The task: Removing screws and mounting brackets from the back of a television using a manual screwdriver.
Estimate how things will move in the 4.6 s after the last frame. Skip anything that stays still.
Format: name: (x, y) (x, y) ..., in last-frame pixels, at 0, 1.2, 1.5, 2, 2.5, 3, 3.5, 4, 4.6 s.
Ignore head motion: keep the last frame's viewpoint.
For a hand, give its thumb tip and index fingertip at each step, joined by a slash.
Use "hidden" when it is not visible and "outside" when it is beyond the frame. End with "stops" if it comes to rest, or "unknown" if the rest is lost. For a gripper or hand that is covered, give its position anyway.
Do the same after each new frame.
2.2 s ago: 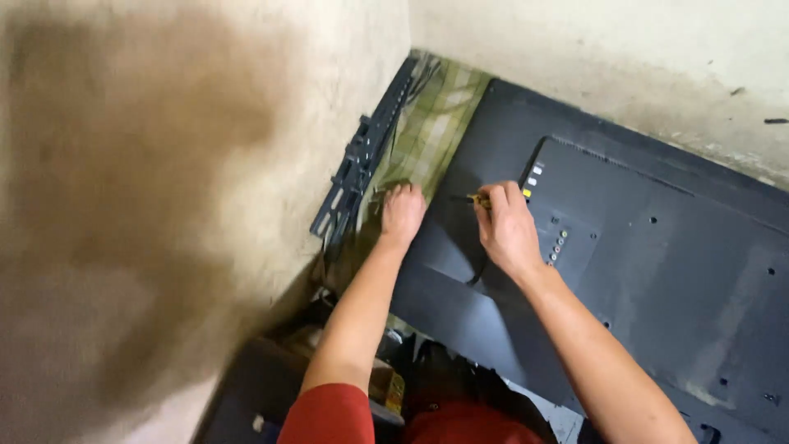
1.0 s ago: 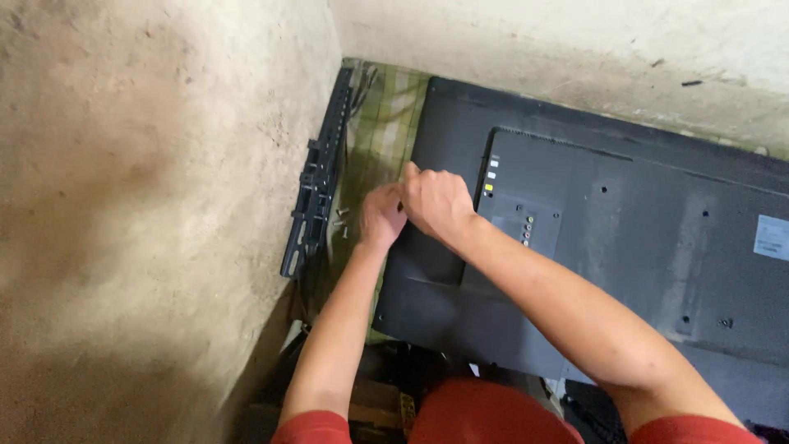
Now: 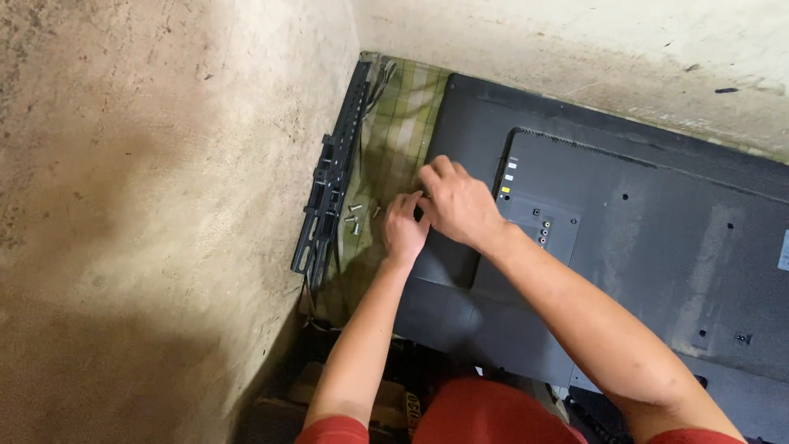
yellow and black screwdriver: (420, 207) (480, 70) (481, 67) (484, 64) (487, 60) (470, 50) (480, 63) (473, 72) (467, 73)
left hand: (426, 207)/(422, 196) (442, 195)/(436, 181) stops
right hand: (426, 201)/(428, 190) (482, 71)/(486, 59) (471, 62)/(481, 72) (445, 76)/(449, 79) (457, 84)/(469, 89) (451, 85)/(453, 82) (445, 88)/(457, 88) (443, 91)/(452, 92) (442, 102)/(441, 94)

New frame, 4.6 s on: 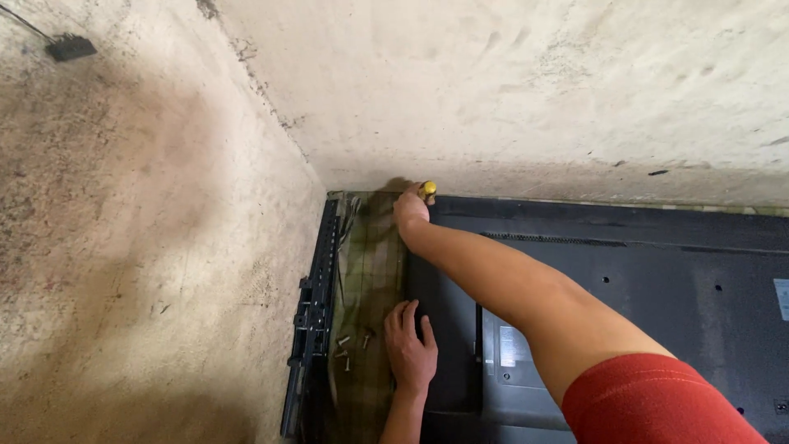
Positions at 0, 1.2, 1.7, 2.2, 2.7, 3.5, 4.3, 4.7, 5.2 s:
yellow and black screwdriver: (427, 191) (425, 184) (429, 186) (441, 189) (451, 196) (454, 222) (449, 189) (537, 233) (649, 330)
left hand: (422, 316)/(416, 301) (420, 316)/(414, 303) (419, 316)/(413, 302) (419, 316)/(413, 302) (418, 315)/(412, 301) (437, 215)/(441, 219) (419, 202)/(412, 204) (413, 201)/(410, 208) (409, 212)/(405, 211)
right hand: (409, 221)/(407, 211) (412, 217)/(416, 218) (408, 218)/(415, 217) (408, 220)/(410, 219) (406, 211)/(405, 203) (454, 235)/(461, 221) (446, 196)/(453, 182) (545, 245)/(552, 225) (666, 346)/(674, 330)

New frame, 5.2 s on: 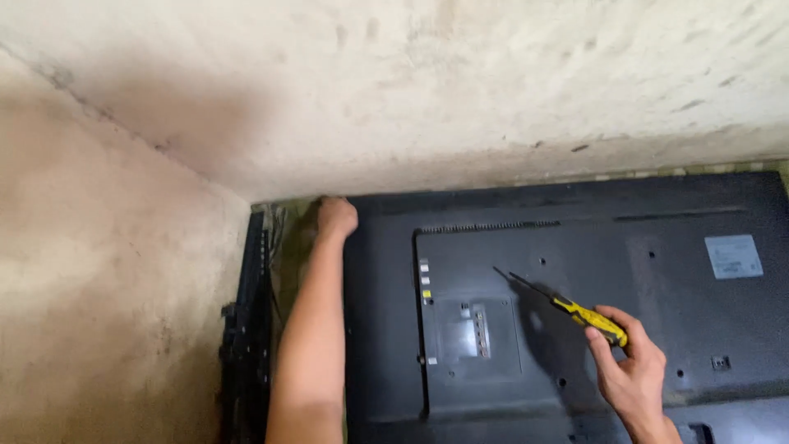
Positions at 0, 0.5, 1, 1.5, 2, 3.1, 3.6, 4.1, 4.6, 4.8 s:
yellow and black screwdriver: (577, 313) (522, 371) (474, 328) (425, 315) hidden (472, 305) (451, 306) hidden hidden hidden
left hand: (342, 212)/(340, 210) (321, 338)/(309, 326) (362, 346)/(354, 337) (416, 330)/(414, 319) (444, 311)/(439, 314) (446, 319)/(420, 289) (446, 317)/(418, 284) (437, 310)/(432, 296) (433, 307)/(430, 318) (439, 312)/(435, 319)
right hand: (592, 329)/(600, 310) (537, 387)/(545, 365) (472, 331)/(490, 315) (428, 311)/(466, 306) (461, 330)/(439, 316) (476, 313)/(477, 304) (457, 311)/(461, 305) (441, 307)/(455, 312) (424, 316)/(446, 298) (449, 313)/(447, 320)

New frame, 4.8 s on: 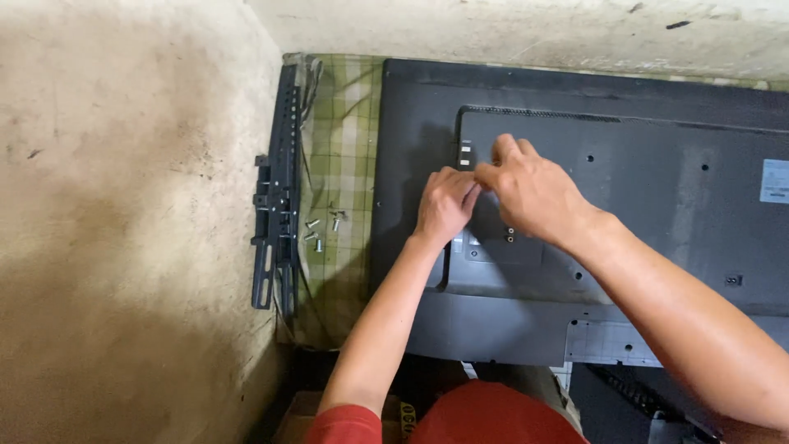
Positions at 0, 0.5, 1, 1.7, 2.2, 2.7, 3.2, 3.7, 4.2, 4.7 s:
yellow and black screwdriver: hidden hidden hidden (483, 162) (488, 174) (500, 177) (517, 188) (554, 316) (561, 404) (514, 429)
left hand: (481, 185)/(475, 192) (477, 188)/(475, 195) (472, 187)/(469, 192) (469, 175)/(465, 179) (472, 181)/(469, 186) (477, 196)/(461, 170) (462, 198)/(458, 193) (350, 224)/(337, 228) (455, 353)/(449, 345) (457, 366)/(459, 354)
right hand: (497, 180)/(493, 188) (483, 191)/(488, 187) (482, 193)/(477, 180) (467, 181)/(498, 171) (489, 186)/(507, 169) (505, 191)/(508, 171) (524, 201)/(529, 176) (558, 318)/(565, 302) (554, 411)/(551, 396) (522, 436)/(522, 426)

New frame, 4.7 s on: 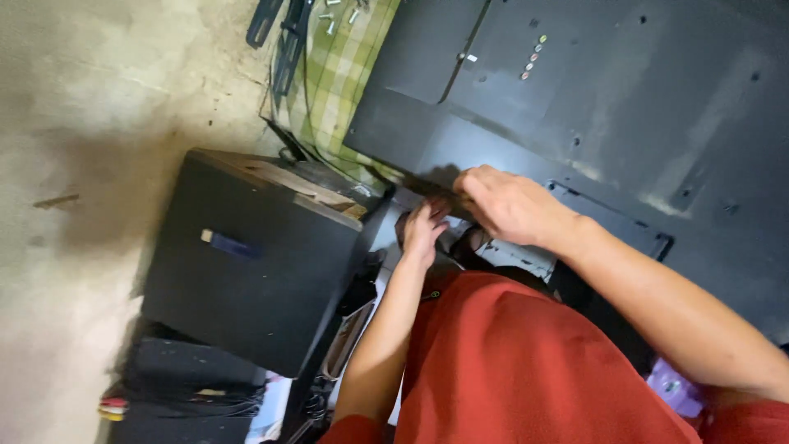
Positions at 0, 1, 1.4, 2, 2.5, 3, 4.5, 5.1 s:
left hand: (424, 197)/(431, 197) (437, 202)/(448, 192) (441, 203)/(447, 193) (440, 199)/(451, 192) (449, 193)/(461, 190) (446, 195)/(457, 192) (449, 196)/(459, 195) (451, 202)/(453, 190)
right hand: (463, 206)/(467, 196) (457, 190)/(457, 186) (442, 198)/(445, 190) (458, 202)/(460, 197) (441, 205)/(443, 198) (440, 210)/(440, 201) (441, 195)/(461, 194) (457, 202)/(462, 188)

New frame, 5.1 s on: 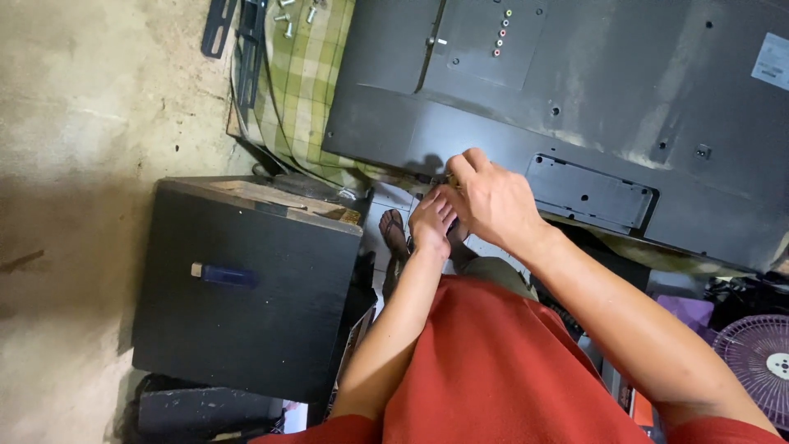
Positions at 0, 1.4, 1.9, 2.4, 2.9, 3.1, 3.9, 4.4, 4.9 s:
yellow and black screwdriver: (451, 181) (652, 138) (617, 156) (602, 153) (589, 150) (588, 149) (584, 143) (595, 144) (607, 146)
left hand: (443, 195)/(442, 183) (320, 25)/(317, 19) (494, 3)/outside (564, 161)/(572, 155) (554, 164)/(556, 161) (555, 162)/(551, 163) (568, 156)/(566, 152) (566, 165)/(563, 157) (561, 158)/(560, 157)
right hand: (457, 194)/(460, 179) (648, 142)/(673, 136) (616, 162)/(632, 155) (601, 148)/(607, 151) (591, 165)/(588, 147) (580, 163)/(580, 151) (594, 149)/(601, 159) (603, 152)/(610, 149) (588, 160)/(600, 144)

